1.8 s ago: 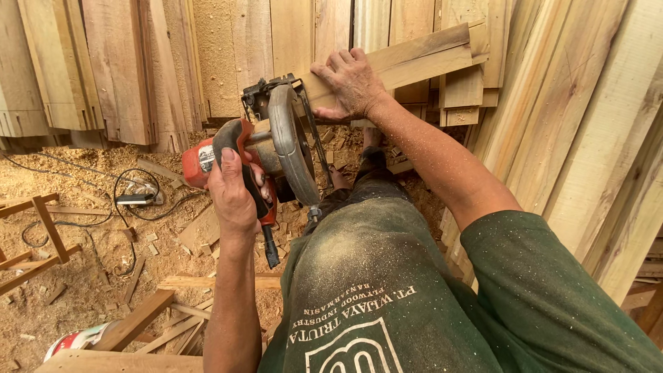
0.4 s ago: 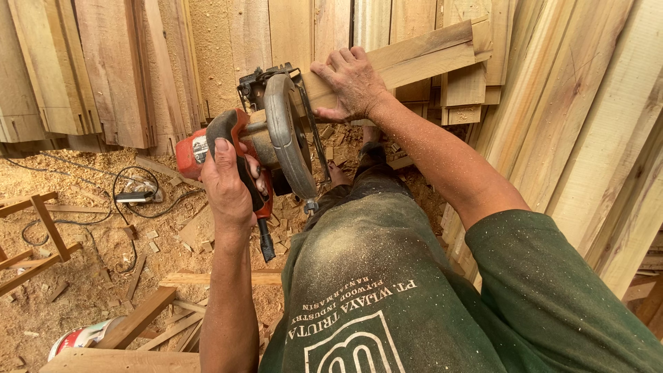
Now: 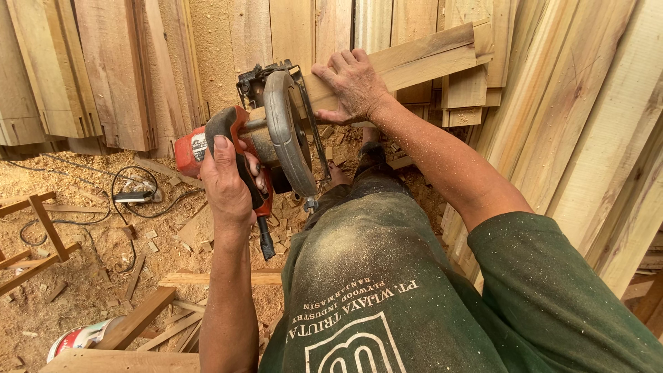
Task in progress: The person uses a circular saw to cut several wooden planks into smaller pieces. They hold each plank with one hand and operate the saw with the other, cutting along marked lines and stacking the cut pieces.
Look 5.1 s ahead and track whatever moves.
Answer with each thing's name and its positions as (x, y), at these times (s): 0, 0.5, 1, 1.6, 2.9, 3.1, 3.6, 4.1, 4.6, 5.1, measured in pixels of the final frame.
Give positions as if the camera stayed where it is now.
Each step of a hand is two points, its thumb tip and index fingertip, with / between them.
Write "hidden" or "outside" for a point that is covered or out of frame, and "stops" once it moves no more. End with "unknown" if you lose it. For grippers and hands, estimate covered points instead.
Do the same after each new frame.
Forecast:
red circular saw: (251, 145) (249, 136) (247, 127) (244, 117) (218, 155) (215, 181) (243, 183) (252, 178) (269, 167) (269, 160)
pale yellow wooden plank: (380, 70) (380, 70) (380, 69) (381, 69) (382, 73) (382, 51) (382, 35) (389, 63) stops
left hand: (218, 139)/(243, 145) (214, 128)/(242, 136) (211, 119)/(239, 128) (207, 106)/(236, 120) (172, 166)/(205, 155) (169, 194)/(204, 183) (205, 193)/(235, 187) (213, 186)/(242, 177) (234, 162)/(260, 163) (235, 156)/(259, 160)
right hand: (317, 115)/(319, 69) (318, 115)/(319, 69) (316, 114)/(320, 68) (317, 113)/(320, 66) (343, 88)/(364, 63) (356, 79)/(378, 54) (333, 73)/(340, 15) (348, 114)/(338, 61) (321, 111)/(319, 62) (322, 110)/(320, 62)

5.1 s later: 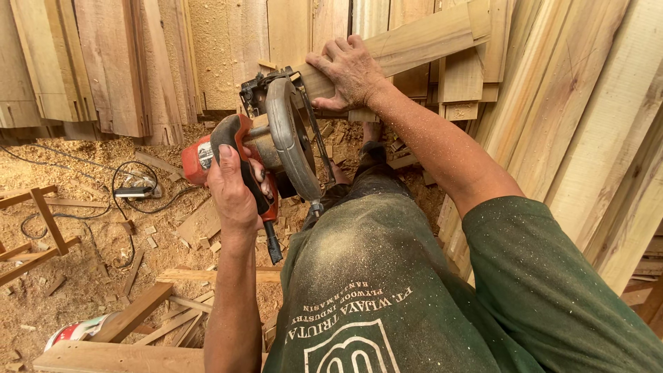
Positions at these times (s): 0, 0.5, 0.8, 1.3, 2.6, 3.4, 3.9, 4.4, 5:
red circular saw: (257, 152) (256, 149) (255, 147) (251, 141) (244, 123) (239, 114) (238, 113) (239, 109) (236, 101)
left hand: (222, 148)/(248, 153) (222, 144)/(247, 149) (219, 141)/(246, 146) (216, 137)/(243, 143) (205, 115)/(234, 124) (198, 105)/(226, 115) (196, 101)/(227, 113) (197, 96)/(228, 108) (194, 87)/(225, 102)

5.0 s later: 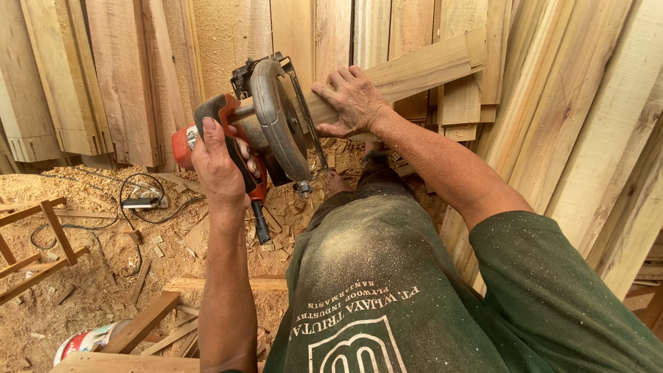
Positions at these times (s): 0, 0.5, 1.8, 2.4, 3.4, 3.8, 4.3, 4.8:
red circular saw: (245, 133) (243, 122) (226, 226) (227, 259) (249, 233) (252, 233) (251, 233) (248, 249)
pale yellow wooden plank: (377, 84) (378, 82) (386, 94) (386, 94) (387, 84) (375, 73) (374, 51) (374, 51)
small pale wood offcut: hidden hidden (278, 45) (278, 22) stops
left hand: (206, 122)/(234, 133) (204, 109)/(233, 123) (188, 236)/(205, 205) (195, 270)/(218, 256) (210, 240)/(230, 218) (215, 241)/(230, 215) (213, 247)/(226, 219) (219, 262)/(234, 244)
right hand: (318, 128)/(319, 87) (319, 128)/(319, 85) (310, 108)/(311, 72) (299, 170)/(301, 151) (373, 103)/(396, 99) (362, 97)/(376, 58) (375, 163)/(356, 131) (320, 134)/(316, 94)

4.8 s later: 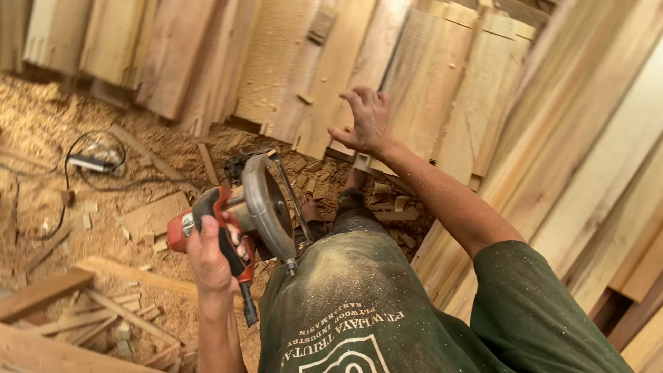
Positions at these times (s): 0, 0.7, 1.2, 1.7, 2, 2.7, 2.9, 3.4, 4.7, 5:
red circular saw: (238, 216) (197, 258) (193, 260) (192, 265) (191, 255) (215, 243) (232, 237) (252, 228) (313, 179) (311, 176)
reddish wooden plank: (178, 50) (178, 50) (178, 50) (212, 41) (254, 27) (383, 142) (397, 137) (409, 127) (426, 130) (427, 129)
left hand: (207, 219)/(223, 207) (167, 269)/(189, 260) (164, 274)/(186, 264) (164, 270)/(188, 263) (164, 266)/(186, 261) (180, 242)/(200, 238) (198, 238)/(217, 228) (221, 231)/(237, 225) (290, 170)/(305, 175) (291, 166)/(303, 173)
right hand: (329, 135)/(338, 97) (177, 122)/(158, 75) (203, 63)/(200, 44) (207, 53)/outside (247, 45)/outside (417, 172)/(419, 129) (398, 164)/(404, 114) (389, 143)/(388, 102) (342, 147)/(352, 108) (343, 147)/(353, 108)

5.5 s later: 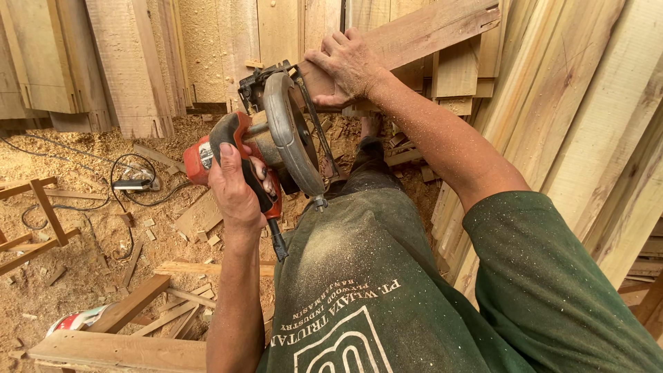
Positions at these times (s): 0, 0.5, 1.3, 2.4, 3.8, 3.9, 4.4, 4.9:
red circular saw: (256, 148) (254, 146) (250, 141) (244, 129) (222, 90) (220, 78) (194, 148) (197, 224)
reddish wooden plank: (392, 46) (391, 46) (392, 47) (390, 53) (389, 52) (392, 50) (380, 62) (380, 62)
left hand: (224, 147)/(249, 147) (223, 146)/(247, 146) (219, 142)/(243, 143) (210, 127)/(237, 132) (176, 68)/(209, 87) (172, 58)/(206, 80) (150, 159)/(185, 150) (165, 231)/(187, 202)
right hand: (316, 102)/(311, 55) (315, 104)/(311, 55) (316, 105)/(311, 56) (315, 109)/(311, 61) (318, 108)/(314, 59) (319, 108)/(315, 59) (315, 122)/(299, 65) (286, 61)/(311, 10)

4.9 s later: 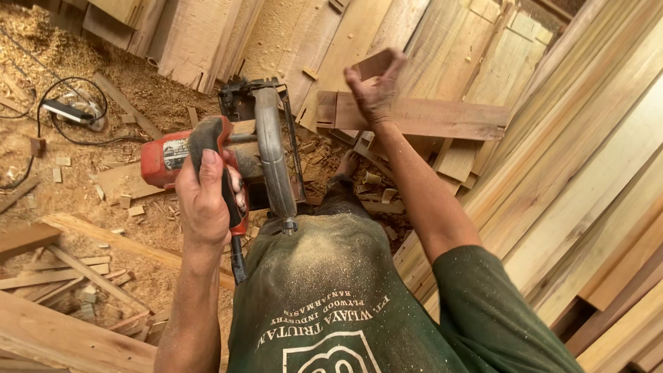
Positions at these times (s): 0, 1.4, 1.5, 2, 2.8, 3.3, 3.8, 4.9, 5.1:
red circular saw: (234, 162) (320, 172) (332, 172) (345, 163) (345, 157) (343, 153) (345, 149) (348, 135) (348, 134)
reddish wooden plank: (412, 116) (434, 131) (440, 134) stops
small reddish wood offcut: (374, 65) (393, 75) stops
left hand: (210, 152)/(230, 138) (302, 160)/(312, 169) (314, 158)/(323, 168) (323, 147)/(334, 158) (326, 140)/(334, 153) (324, 138)/(334, 149) (326, 133)/(335, 146) (330, 119)/(339, 133) (329, 118)/(338, 133)
right hand: (343, 75)/(380, 51) (379, 153)/(393, 108) (372, 150)/(389, 106) (366, 138)/(385, 101) (368, 137)/(385, 102) stops

